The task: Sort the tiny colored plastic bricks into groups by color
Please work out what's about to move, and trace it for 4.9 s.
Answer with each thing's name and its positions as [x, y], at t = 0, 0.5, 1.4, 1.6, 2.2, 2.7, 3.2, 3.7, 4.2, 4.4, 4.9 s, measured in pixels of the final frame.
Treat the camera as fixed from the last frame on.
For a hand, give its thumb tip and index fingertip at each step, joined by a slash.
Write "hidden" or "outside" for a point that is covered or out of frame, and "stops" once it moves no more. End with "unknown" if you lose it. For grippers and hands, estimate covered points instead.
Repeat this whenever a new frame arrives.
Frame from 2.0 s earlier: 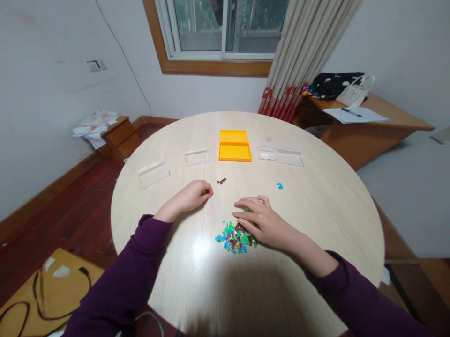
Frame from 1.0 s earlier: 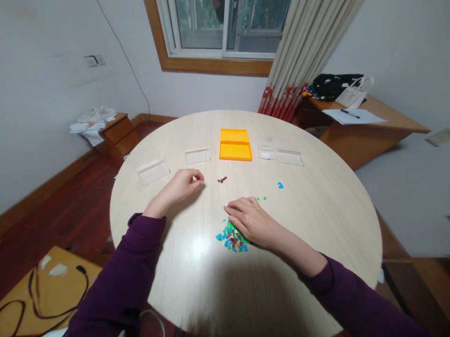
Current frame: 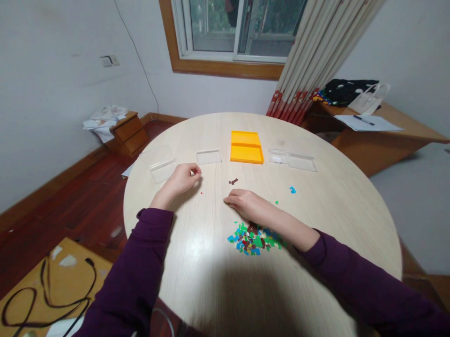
tiny yellow brick: [224, 201] [211, 195] [210, 190] stops
left hand: [197, 176]/[200, 177] [197, 175]/[200, 178] [192, 194]/[193, 195] [187, 195]/[189, 196] [199, 187]/[193, 188] [203, 179]/[198, 182] stops
right hand: [229, 202]/[226, 208] [218, 193]/[213, 201] [216, 189]/[211, 192] [217, 189]/[212, 191] [228, 181]/[222, 181] [232, 183]/[225, 184] [258, 180]/[249, 177] [274, 204]/[267, 201] [269, 202]/[263, 207] [268, 202]/[263, 206] [265, 211]/[261, 220]

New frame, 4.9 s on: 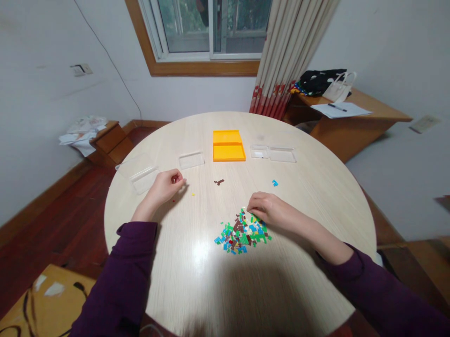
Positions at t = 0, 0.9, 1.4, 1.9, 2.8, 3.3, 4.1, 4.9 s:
right hand: [249, 208]/[247, 217] [240, 203]/[237, 209] [255, 195]/[251, 199] [257, 207]/[252, 213] [257, 204]/[252, 211] [260, 212]/[257, 214] [263, 210]/[260, 211] [263, 211]/[258, 208]

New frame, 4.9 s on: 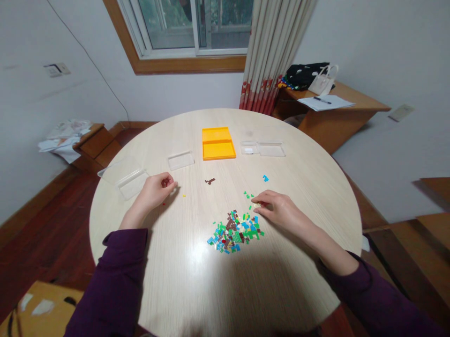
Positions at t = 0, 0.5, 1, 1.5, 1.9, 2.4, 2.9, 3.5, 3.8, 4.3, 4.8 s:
bunch of cream bricks: [256, 205] [257, 205] [282, 181] stops
right hand: [255, 207]/[250, 204] [259, 205]/[255, 208] [281, 179]/[280, 182] [282, 178]/[281, 181] [267, 192]/[262, 193] [248, 202]/[244, 207] [254, 207]/[246, 213] [250, 206]/[246, 212] [252, 198]/[245, 199] [247, 203]/[243, 209] [240, 209]/[239, 214]

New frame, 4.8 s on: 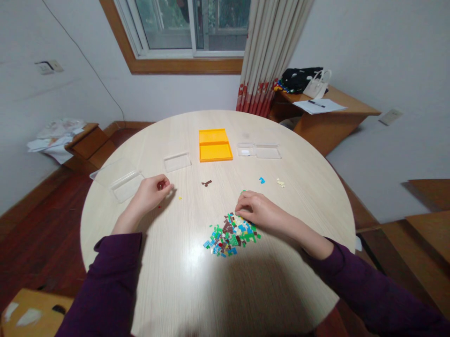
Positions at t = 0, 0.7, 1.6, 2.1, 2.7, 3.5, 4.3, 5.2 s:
flat brown brick: hidden hidden hidden hidden [223, 221] [213, 211] [214, 188] [213, 184]
tiny brown brick: hidden hidden hidden hidden hidden hidden [217, 212] [213, 190]
right hand: [237, 212]/[235, 217] [242, 213]/[240, 221] [232, 216]/[231, 222] [230, 215]/[230, 221] [226, 221]/[227, 229] [222, 209]/[212, 217] [229, 210]/[219, 218] [224, 195]/[216, 198]

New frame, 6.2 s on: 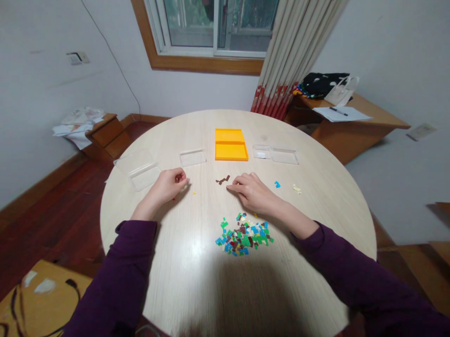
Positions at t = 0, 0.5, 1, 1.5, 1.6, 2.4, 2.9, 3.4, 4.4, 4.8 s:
flat green brick: hidden hidden [223, 209] [221, 209] [222, 208] hidden hidden [238, 207] stops
right hand: [237, 189]/[228, 193] [247, 216]/[238, 218] [232, 210]/[224, 214] [233, 222]/[223, 225] [233, 221]/[222, 222] [229, 229]/[216, 216] [239, 218]/[230, 206] [268, 209]/[253, 197] [265, 212]/[259, 191] [259, 215]/[247, 196]

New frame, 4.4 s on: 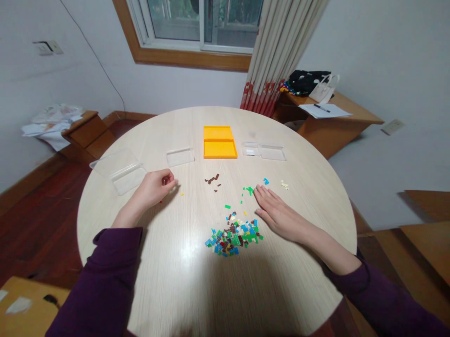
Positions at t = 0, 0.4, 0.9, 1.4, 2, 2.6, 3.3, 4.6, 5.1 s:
flat green brick: [227, 207] [227, 207] [228, 206] [242, 185] hidden hidden hidden hidden hidden
right hand: [255, 210]/[249, 189] [249, 213]/[237, 195] [237, 216]/[224, 202] [247, 198]/[237, 194] [231, 202]/[222, 201] [235, 217]/[228, 217] [217, 190]/[215, 195] [239, 225]/[225, 221] [248, 215]/[233, 210]

